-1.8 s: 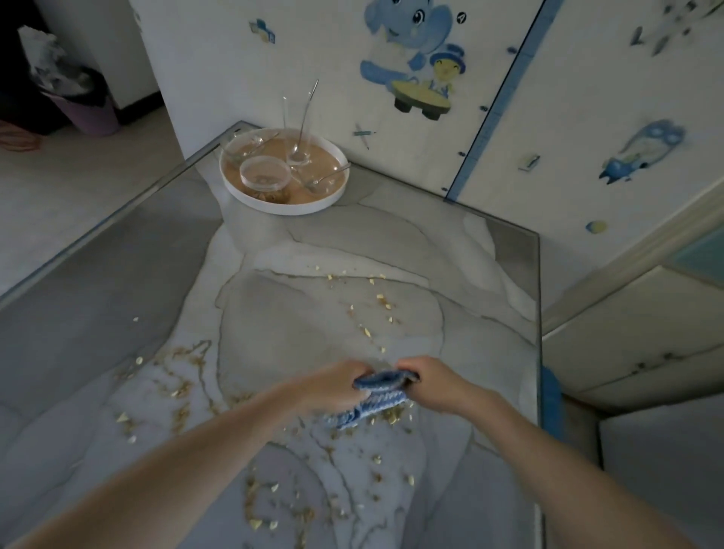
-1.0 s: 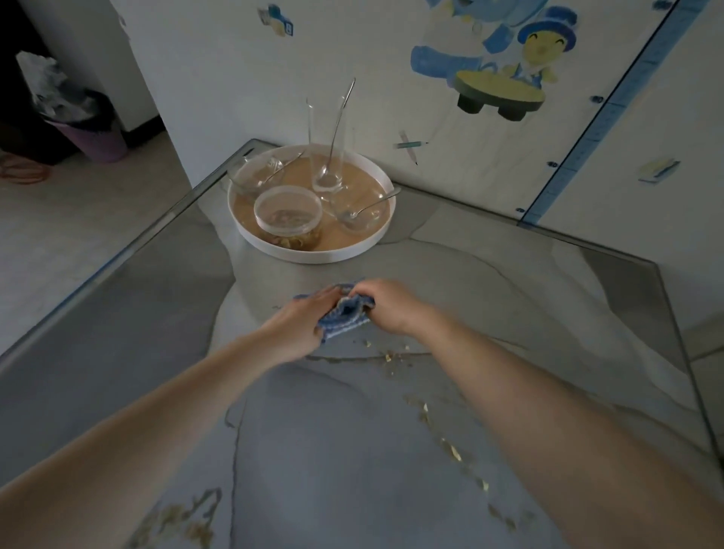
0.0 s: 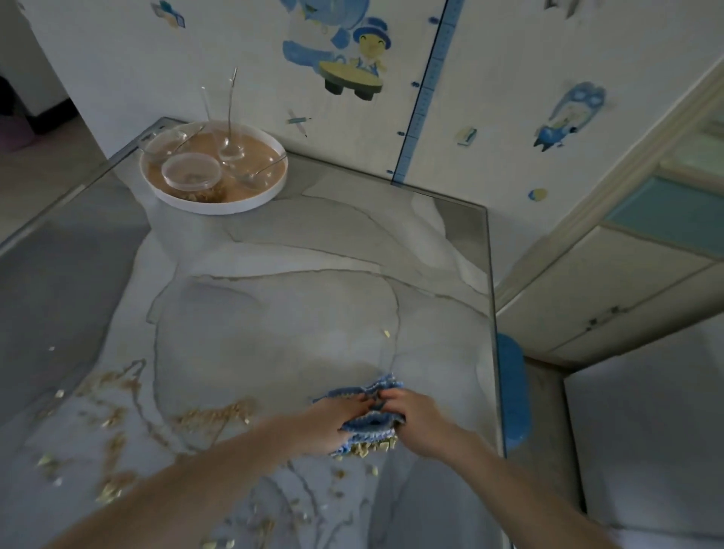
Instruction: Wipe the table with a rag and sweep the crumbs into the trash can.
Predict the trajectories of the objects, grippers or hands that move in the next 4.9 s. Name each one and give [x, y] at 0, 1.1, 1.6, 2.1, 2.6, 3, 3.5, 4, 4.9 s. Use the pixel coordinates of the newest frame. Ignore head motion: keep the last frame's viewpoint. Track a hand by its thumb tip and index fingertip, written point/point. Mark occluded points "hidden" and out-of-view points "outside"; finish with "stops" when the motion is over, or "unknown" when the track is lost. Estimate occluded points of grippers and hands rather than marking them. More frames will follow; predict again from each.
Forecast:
blue and white striped rag: [369, 415] [389, 388] [233, 368] outside [46, 357] [205, 427] [260, 427] outside [68, 504]
golden crumbs: [371, 448] [358, 457] stops
left hand: [357, 423]/[372, 402] [373, 392]/[383, 390] [199, 375]/[234, 357] outside [40, 388]/[59, 341] [205, 451]/[221, 404] [224, 416]/[245, 416] outside [67, 526]/[82, 476]
right hand: [390, 413]/[373, 412] [410, 396]/[398, 397] [269, 348]/[270, 350] [19, 288]/[7, 292] [71, 350]/[54, 345] [235, 416]/[212, 415] [301, 381]/[293, 385] outside [106, 481]/[86, 482]

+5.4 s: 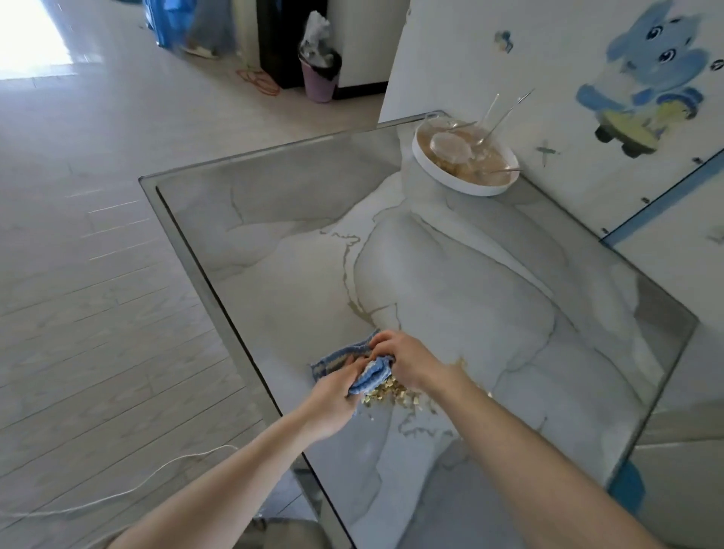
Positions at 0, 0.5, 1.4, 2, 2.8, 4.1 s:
blue and white striped rag: [360, 366] [463, 381] [473, 424] [543, 414] [502, 470] outside
golden crumbs: [396, 394] [476, 420] [454, 448] [469, 450] [478, 455] outside
left hand: [365, 381]/[380, 358] [455, 381]/[481, 370] [459, 406]/[476, 416] [457, 372]/[462, 368] [464, 408]/[498, 425] outside
right hand: [390, 362]/[369, 358] [490, 369]/[464, 363] [505, 440]/[480, 421] [542, 438]/[549, 431] [507, 452]/[481, 450] outside

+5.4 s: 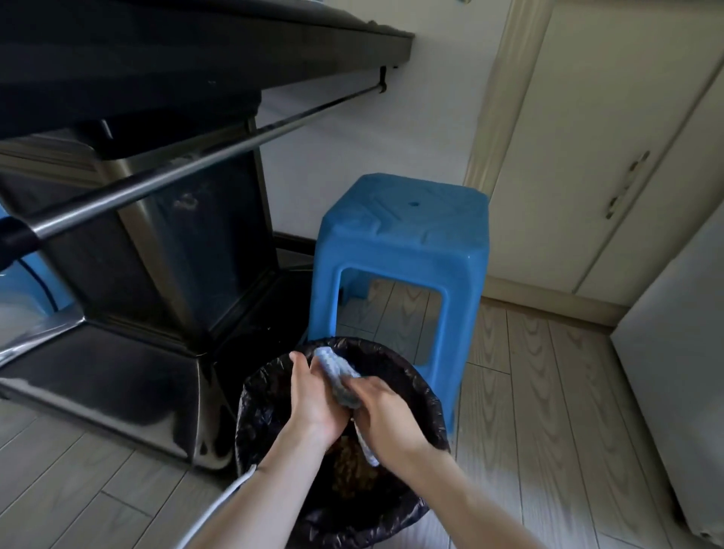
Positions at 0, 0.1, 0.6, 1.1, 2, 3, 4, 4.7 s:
blue and white striped rag: [343, 387] [364, 418] [367, 392] [351, 403] [342, 392] outside outside outside
left hand: [302, 345]/[351, 354] [304, 335]/[342, 331] [347, 389]/[342, 367] [312, 389]/[325, 363] [314, 362]/[317, 360] outside outside outside
right hand: [359, 398]/[340, 373] [375, 401]/[356, 387] [359, 375]/[364, 363] [347, 381]/[346, 364] [369, 373]/[369, 369] outside outside outside/[43, 1]

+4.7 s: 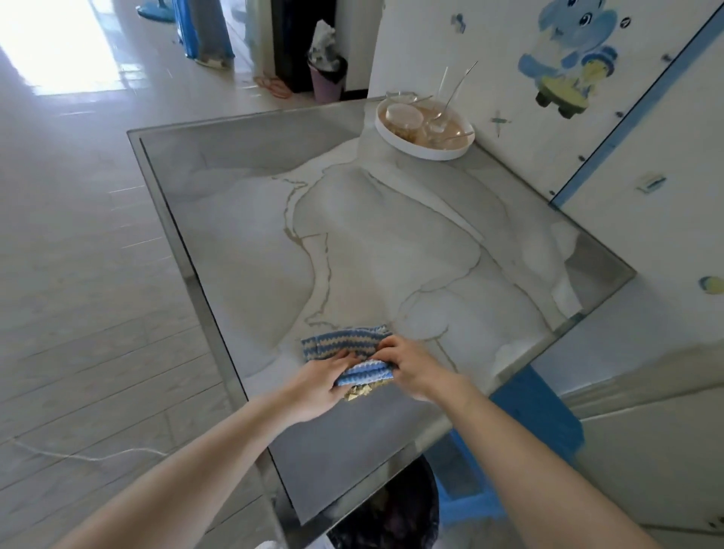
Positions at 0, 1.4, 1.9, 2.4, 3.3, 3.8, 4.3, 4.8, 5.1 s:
blue and white striped rag: [354, 354] [446, 502] [394, 501] [395, 505] outside [403, 359] [282, 195] [331, 139] [326, 114]
left hand: [357, 373]/[369, 350] [429, 508]/[440, 484] [377, 494]/[385, 494] [371, 488]/[382, 485] [477, 510]/outside [347, 295]/[344, 292] [256, 155]/[256, 148] [313, 117]/[321, 116] [323, 95]/[325, 90]
right hand: [379, 367]/[366, 361] [477, 487]/[453, 481] [413, 508]/[408, 505] [424, 504]/[418, 499] outside [509, 338]/[520, 336] [349, 198]/[350, 191] [369, 143]/[370, 137] [345, 123]/[345, 119]

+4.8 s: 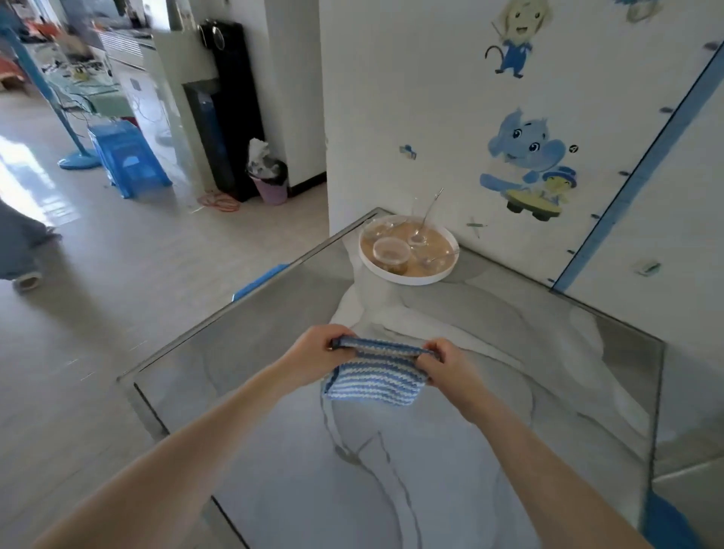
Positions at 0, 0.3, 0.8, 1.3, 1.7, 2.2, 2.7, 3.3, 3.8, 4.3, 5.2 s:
blue and white striped rag: [377, 371] [342, 314] [339, 248] [337, 281] [326, 325] [367, 405] [374, 297] [398, 308] [437, 395] [451, 329] [503, 387]
left hand: [350, 353]/[359, 349] [333, 294]/[335, 293] [325, 243]/[330, 240] [329, 291]/[341, 280] [320, 340]/[335, 328] [359, 420]/[367, 418] [357, 293]/[371, 287] [389, 315]/[404, 303] [424, 407]/[445, 396] [438, 319]/[452, 318] [490, 395]/[511, 384]
right hand: [415, 360]/[416, 356] [364, 316]/[362, 310] [350, 255]/[347, 250] [345, 294]/[338, 284] [324, 332]/[325, 334] [388, 421]/[370, 415] [388, 300]/[375, 292] [409, 322]/[402, 313] [453, 419]/[438, 411] [474, 338]/[457, 330] [507, 402]/[503, 402]

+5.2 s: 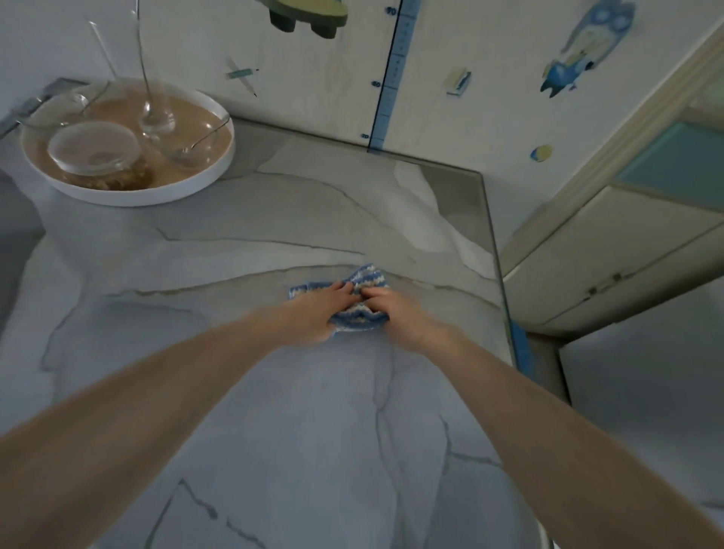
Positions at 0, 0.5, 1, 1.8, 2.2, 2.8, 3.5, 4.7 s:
blue and white striped rag: [354, 300] [421, 456] [470, 311] [463, 431] [494, 523] outside outside outside
left hand: [341, 320]/[362, 291] [404, 480]/[442, 436] [464, 307]/[469, 293] [434, 455]/[475, 429] [451, 534]/[473, 520] outside outside outside
right hand: [364, 320]/[360, 318] [461, 486]/[425, 468] [508, 319]/[484, 315] [504, 473]/[460, 439] [548, 520]/[516, 520] outside outside outside

